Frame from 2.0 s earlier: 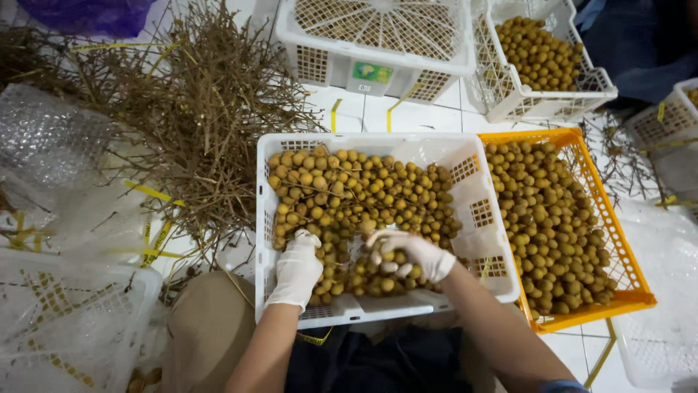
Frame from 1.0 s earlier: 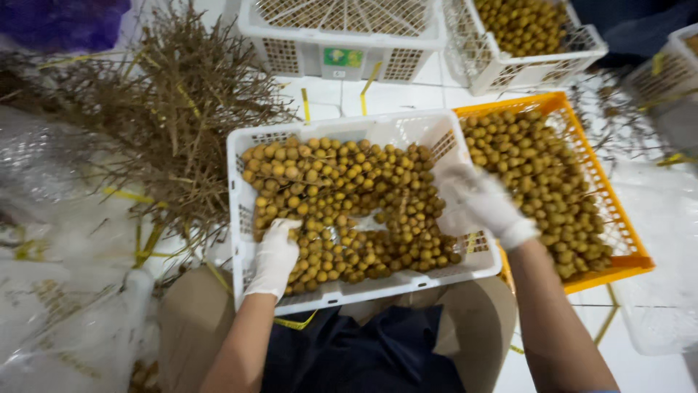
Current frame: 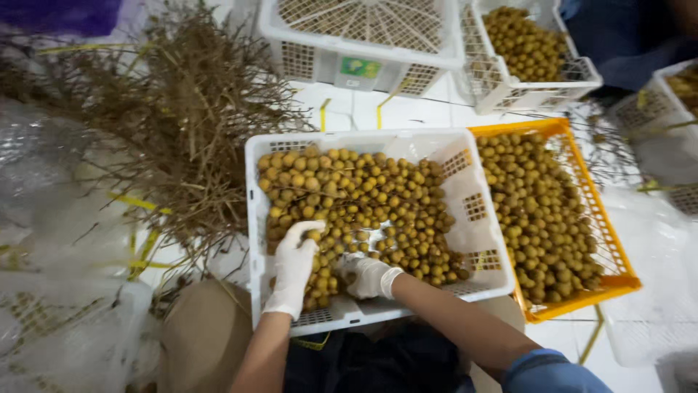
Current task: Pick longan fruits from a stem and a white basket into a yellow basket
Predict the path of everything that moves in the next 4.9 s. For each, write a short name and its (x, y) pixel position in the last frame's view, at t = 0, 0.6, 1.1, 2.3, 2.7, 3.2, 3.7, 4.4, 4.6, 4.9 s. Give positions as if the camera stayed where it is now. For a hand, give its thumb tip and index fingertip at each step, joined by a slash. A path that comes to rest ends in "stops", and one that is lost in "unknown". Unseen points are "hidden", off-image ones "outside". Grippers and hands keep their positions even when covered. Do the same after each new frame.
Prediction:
handful of longans: (349, 277) (435, 241) (576, 199) hidden hidden hidden hidden hidden hidden hidden
longan cluster on a stem: (302, 178) (302, 178) (302, 178) (302, 178) (302, 178) (301, 186) (364, 228) (367, 227) (390, 219) (382, 226)
left hand: (315, 247)/(325, 226) (317, 251)/(326, 228) (315, 253)/(326, 228) (321, 245)/(306, 227) (314, 242)/(304, 229) (311, 241)/(302, 227) (356, 259)/(357, 253) (354, 237)/(349, 228) (364, 242)/(363, 231) (351, 251)/(346, 241)
right hand: (352, 291)/(349, 278) (443, 202)/(428, 212) (601, 167)/(587, 171) (378, 215)/(388, 205) (367, 234)/(374, 217) (339, 220)/(303, 192) (395, 263)/(388, 233) (417, 231)/(409, 219) (428, 203)/(413, 189) (430, 206)/(397, 206)

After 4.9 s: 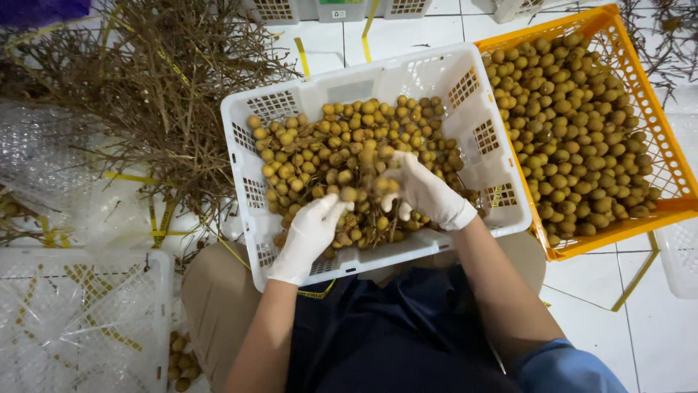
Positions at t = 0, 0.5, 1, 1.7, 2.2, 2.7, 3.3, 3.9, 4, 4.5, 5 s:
longan cluster on a stem: (371, 177) (367, 197) (365, 199) (363, 195) (356, 188) (357, 195) (369, 200) (365, 184) (364, 181) (360, 178) (372, 188)
left hand: (342, 207)/(336, 197) (344, 215)/(341, 207) (359, 224)/(355, 222) (361, 228)/(354, 220) (351, 213)/(348, 216) (348, 217)/(348, 219) (336, 216)/(349, 221) (353, 213)/(365, 221) (352, 211)/(364, 221) (350, 208)/(360, 212) (365, 215)/(368, 220)
right hand: (407, 150)/(381, 153) (381, 214)/(369, 204) (380, 169)/(384, 185) (458, 140)/(452, 136) (550, 113)/(546, 102) (367, 172)/(373, 166) (407, 160)/(375, 171) (377, 152)/(377, 155) (376, 138)/(374, 158) (382, 136)/(377, 147) (374, 146)/(374, 150)

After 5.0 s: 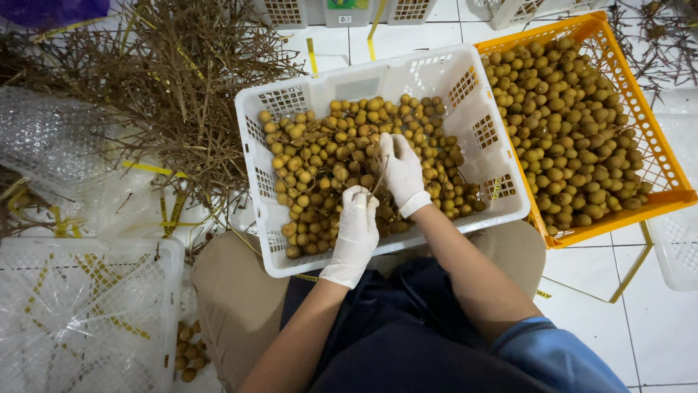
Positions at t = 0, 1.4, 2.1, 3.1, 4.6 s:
longan cluster on a stem: (377, 178) (347, 182) (336, 186) hidden hidden
longan cluster on a stem: hidden hidden hidden (346, 164) (365, 168)
left hand: (372, 200)/(374, 206) (348, 198)/(357, 193) (339, 195)/(342, 183) (345, 177)/(355, 180) (332, 177)/(350, 188)
right hand: (380, 135)/(380, 141) (457, 112)/(456, 115) (368, 208)/(356, 187) (488, 164)/(475, 144) (406, 157)/(409, 144)

